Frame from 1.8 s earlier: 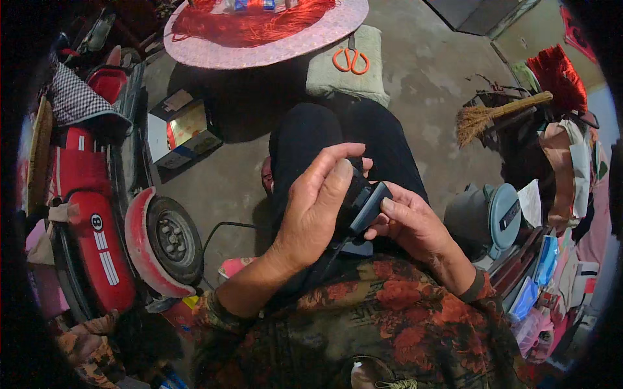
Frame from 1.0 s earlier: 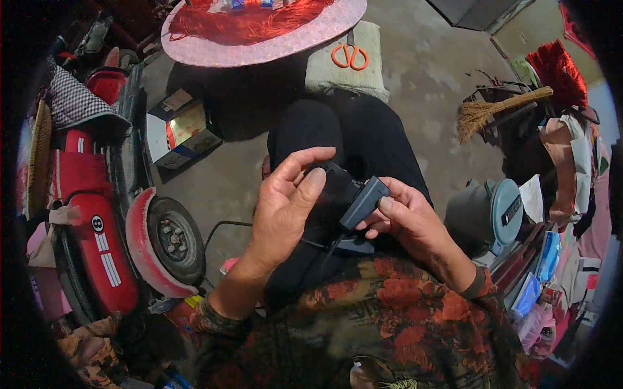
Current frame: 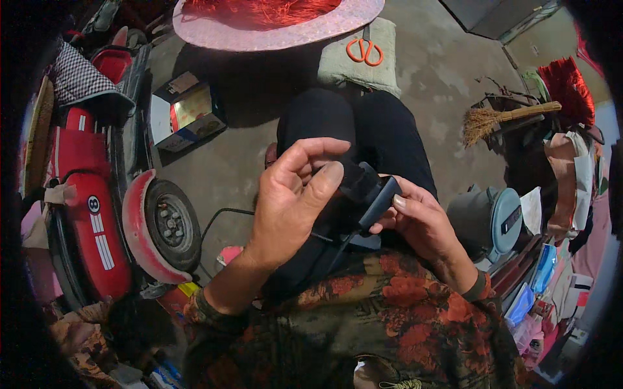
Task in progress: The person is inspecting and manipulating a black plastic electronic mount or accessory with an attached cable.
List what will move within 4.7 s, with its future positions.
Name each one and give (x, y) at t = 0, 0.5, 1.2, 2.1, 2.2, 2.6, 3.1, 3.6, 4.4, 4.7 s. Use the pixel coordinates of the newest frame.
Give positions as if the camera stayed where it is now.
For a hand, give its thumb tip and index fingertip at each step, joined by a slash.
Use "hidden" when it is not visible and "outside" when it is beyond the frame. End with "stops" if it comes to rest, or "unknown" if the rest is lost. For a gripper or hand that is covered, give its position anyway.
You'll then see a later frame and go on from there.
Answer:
black electronic device with strap mount and cable: (376, 202) (376, 205) (378, 202) (361, 198) (360, 198) (329, 191) (259, 176) (277, 181) (289, 215) (293, 222)
left hand: (339, 169)/(342, 145) (322, 154)/(329, 132) (331, 182)/(317, 125) (335, 246)/(307, 185) (341, 247)/(313, 181) (316, 225)/(299, 186) (231, 209)/(244, 181) (253, 216)/(251, 183) (260, 244)/(263, 196) (264, 249)/(264, 208)
right hand: (398, 195)/(371, 181) (400, 197)/(371, 181) (400, 195)/(372, 182) (383, 189)/(363, 182) (382, 189)/(362, 182) (368, 185)/(353, 179) (322, 158)/(310, 138) (329, 148)/(309, 140) (329, 222)/(316, 187) (326, 229)/(315, 196)

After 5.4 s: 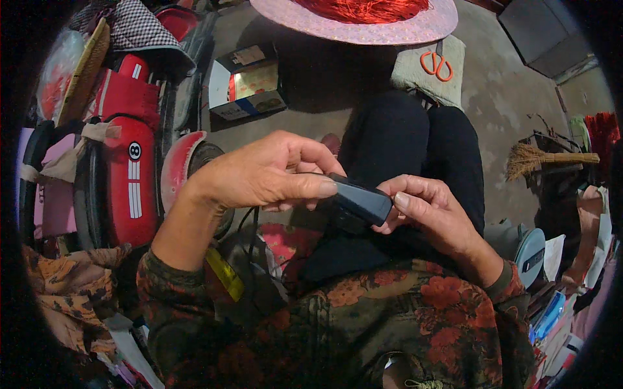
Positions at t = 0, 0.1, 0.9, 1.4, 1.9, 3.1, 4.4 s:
black electronic device with strap mount and cable: (360, 202) (361, 202) (376, 229) (381, 220) (380, 216) (393, 209) (386, 215)
left hand: (334, 192)/(341, 182) (334, 196)/(342, 181) (357, 282)/(366, 273) (346, 250)/(337, 236) (362, 240)/(357, 204) (370, 233)/(370, 197) (368, 245)/(373, 205)
right hand: (399, 193)/(376, 198) (400, 191)/(376, 195) (395, 212)/(381, 202) (405, 207)/(394, 187) (402, 208)/(394, 182) (414, 195)/(393, 186) (407, 210)/(400, 189)

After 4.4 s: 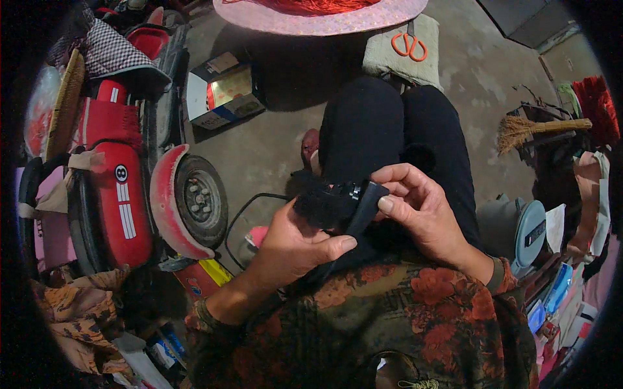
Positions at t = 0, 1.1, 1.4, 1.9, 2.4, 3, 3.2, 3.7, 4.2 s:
black electronic device with strap mount and cable: (362, 207) (358, 182) (354, 182) (346, 177) (359, 187) (367, 208) stops
left hand: (346, 241)/(348, 198) (357, 215)/(345, 175) (351, 213)/(353, 182) (347, 203)/(345, 186) (356, 219)/(346, 186) (337, 237)/(344, 218) (340, 243)/(349, 229) (341, 245)/(351, 230) (332, 239)/(329, 216)
right hand: (383, 200)/(375, 178) (393, 181)/(375, 172) (393, 183)/(374, 174) (387, 188)/(369, 180) (393, 182)/(372, 180) (392, 187)/(363, 194) (393, 188)/(364, 196) (395, 201)/(364, 196) (391, 209)/(364, 187)

